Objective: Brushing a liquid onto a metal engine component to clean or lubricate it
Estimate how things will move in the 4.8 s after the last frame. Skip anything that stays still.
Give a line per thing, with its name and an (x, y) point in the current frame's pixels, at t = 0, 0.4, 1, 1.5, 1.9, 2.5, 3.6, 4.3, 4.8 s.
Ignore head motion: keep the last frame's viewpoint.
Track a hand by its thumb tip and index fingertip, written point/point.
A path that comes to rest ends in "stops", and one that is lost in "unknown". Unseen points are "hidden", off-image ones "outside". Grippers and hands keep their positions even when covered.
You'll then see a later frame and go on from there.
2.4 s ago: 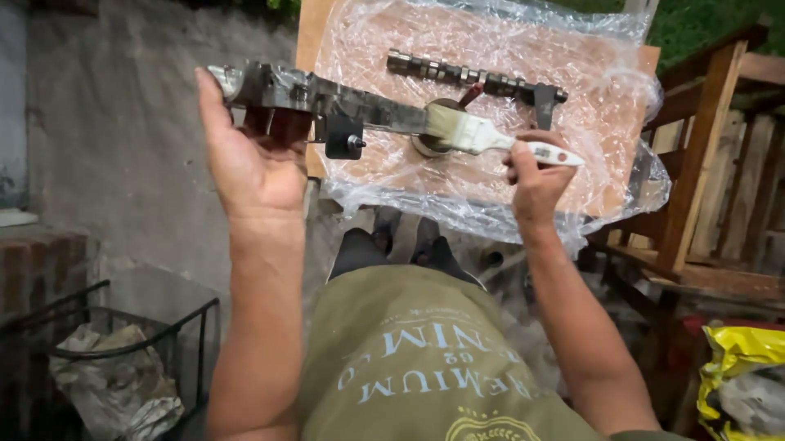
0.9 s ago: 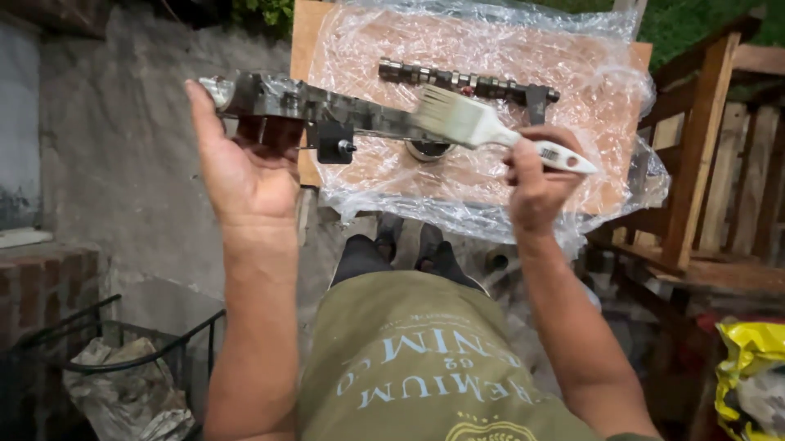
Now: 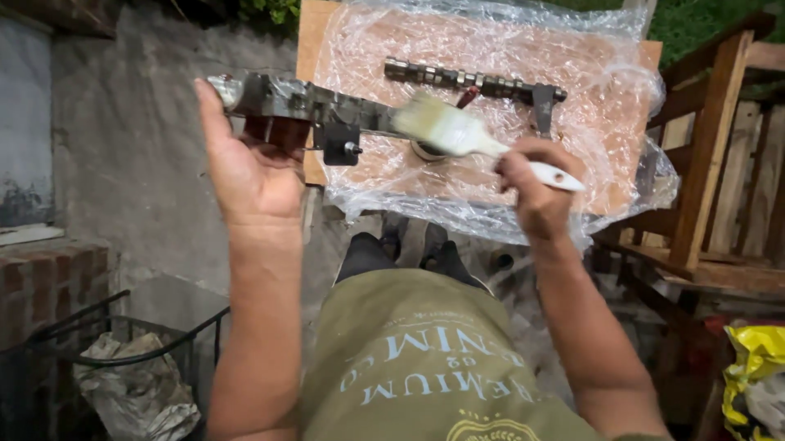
long metal camshaft carrier: (329, 109) (329, 106) (326, 108) (337, 103) (367, 96) (386, 89) (395, 101) (381, 105) (330, 98)
white-handled paintbrush: (481, 140) (481, 139) (506, 135) (517, 138) (479, 166) (500, 162) (528, 151) (513, 142) (557, 159)
left hand: (202, 84)/(245, 76) (202, 81)/(244, 74) (197, 85)/(242, 78) (208, 80)/(250, 71) (243, 69)/(270, 56) (330, 79)/(289, 54) (351, 50)/(373, 23) (310, 93)/(317, 73) unknown
right hand: (504, 155)/(500, 155) (505, 149)/(500, 142) (521, 138)/(516, 131) (534, 148)/(530, 141) (491, 186)/(486, 180) (511, 177)/(506, 174) (548, 161)/(546, 156) (537, 144)/(536, 145) (581, 162)/(578, 161)

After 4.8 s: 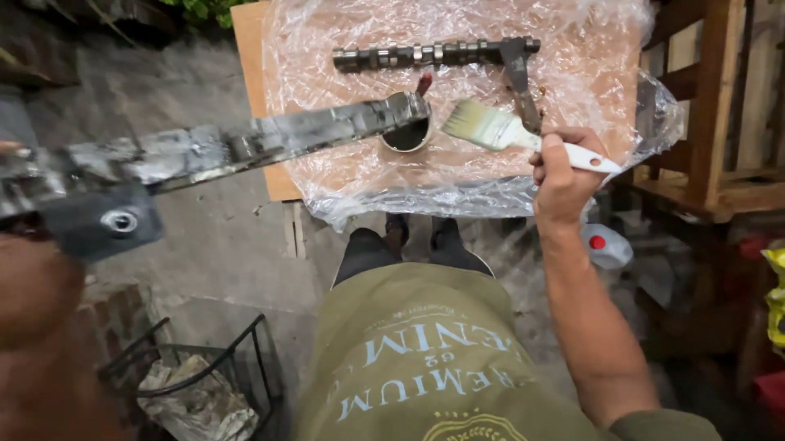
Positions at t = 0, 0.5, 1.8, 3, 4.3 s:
long metal camshaft carrier: (251, 140) (215, 137) (256, 177) (275, 169) (270, 164)
white-handled paintbrush: (524, 137) (411, 133) (460, 131) (450, 124) (458, 128)
right hand: (551, 136)/(548, 135) (398, 134)/(401, 127) (473, 136)/(470, 129) (468, 123)/(465, 116) (472, 129)/(470, 123)

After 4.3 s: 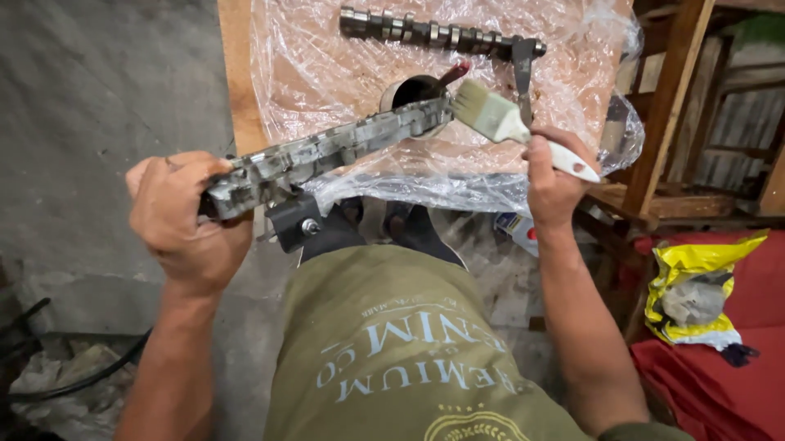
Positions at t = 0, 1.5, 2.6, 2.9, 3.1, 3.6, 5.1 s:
long metal camshaft carrier: (334, 148) (353, 153) (360, 157) (362, 153) (364, 155) (364, 158) (356, 164)
white-handled paintbrush: (519, 131) (509, 137) (526, 119) (532, 115) (532, 130) (519, 131) (465, 172)
left hand: (238, 175)/(226, 173) (247, 191)/(243, 177) (256, 202)/(243, 191) (249, 212)/(244, 190) (248, 209)/(247, 192) (264, 207)/(256, 196) (265, 200)/(257, 199)
right hand: (536, 135)/(533, 128) (518, 146)/(516, 139) (547, 120)/(546, 116) (550, 120)/(550, 116) (552, 133)/(553, 132) (539, 134)/(539, 132) (486, 170)/(484, 168)

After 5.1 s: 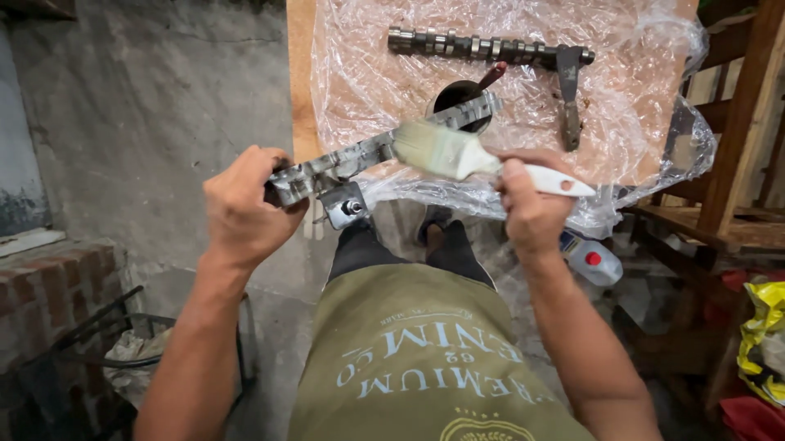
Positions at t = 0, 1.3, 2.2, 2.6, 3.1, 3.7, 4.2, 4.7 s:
long metal camshaft carrier: (378, 149) (381, 154) (386, 153) (397, 155) (395, 155) (396, 159) stops
white-handled paintbrush: (485, 163) (471, 173) (491, 194) (454, 213) (493, 207) (505, 120) (465, 105) (502, 102)
left hand: (298, 179)/(289, 174) (314, 180)/(299, 177) (319, 178)/(308, 176) (328, 179)/(314, 182) (324, 183)/(311, 183) (315, 191)/(312, 196) (308, 196)/(315, 202) (304, 194)/(305, 207)
right hand: (505, 160)/(504, 158) (490, 162)/(486, 157) (505, 216)/(504, 214) (459, 242)/(465, 242) (503, 226)/(504, 221) (549, 106)/(538, 102) (478, 75)/(470, 85) (523, 69)/(526, 73)

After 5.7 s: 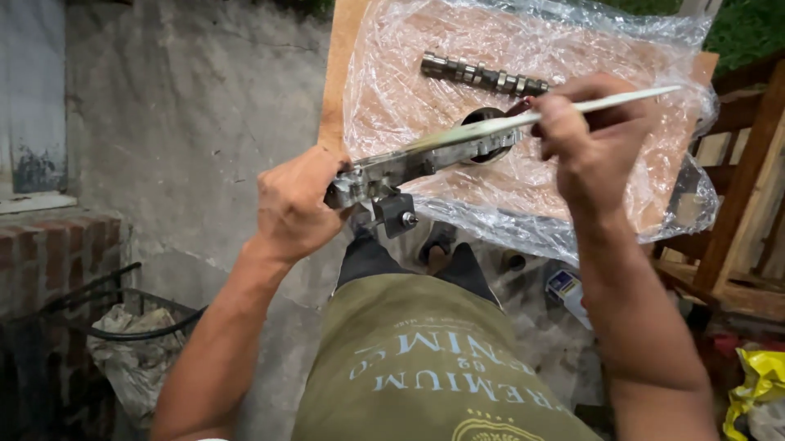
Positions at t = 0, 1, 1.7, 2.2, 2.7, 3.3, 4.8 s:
long metal camshaft carrier: (422, 162) (421, 159) (422, 158) (417, 150) (395, 128) (390, 137) (397, 141)
white-handled paintbrush: (527, 119) (524, 132) (574, 118) (578, 127) (526, 153) (534, 161) (514, 176)
left hand: (338, 175)/(342, 180) (352, 173)/(342, 172) (341, 172)/(336, 179) (341, 166)/(335, 142) (283, 146)/(267, 123) (292, 150)/(277, 119) (309, 138)/(282, 116)
right hand: (552, 96)/(544, 108) (543, 111)/(542, 115) (598, 103)/(597, 108) (605, 114)/(599, 124) (534, 151)/(534, 150) (551, 159)/(547, 157) (516, 199)/(518, 186)

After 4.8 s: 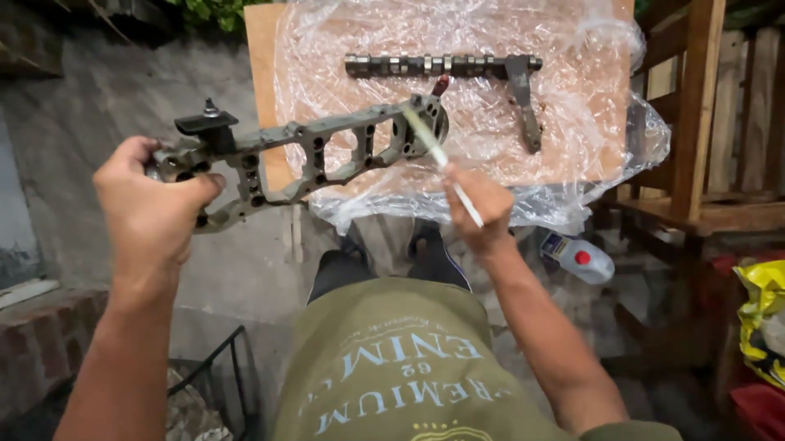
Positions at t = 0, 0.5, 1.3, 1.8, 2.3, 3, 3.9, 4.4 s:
long metal camshaft carrier: (313, 153) (312, 154) (312, 153) (316, 155) (317, 156) (322, 166) (330, 165) (347, 164)
white-handled paintbrush: (440, 158) (442, 159) (446, 154) (455, 153) (464, 162) (497, 130) (485, 163) (443, 175)
left hand: (218, 173)/(183, 158) (217, 175)/(183, 161) (215, 172)/(183, 161) (223, 173)/(185, 162) (220, 186)/(189, 173) (242, 215)/(228, 199) (238, 212)/(209, 198) (269, 211)/(239, 190)
right hand: (448, 180)/(448, 166) (444, 179)/(446, 170) (452, 175)/(453, 165) (463, 173)/(467, 161) (476, 182)/(478, 171) (521, 123)/(514, 123) (510, 169)/(501, 161) (450, 191)/(449, 180)

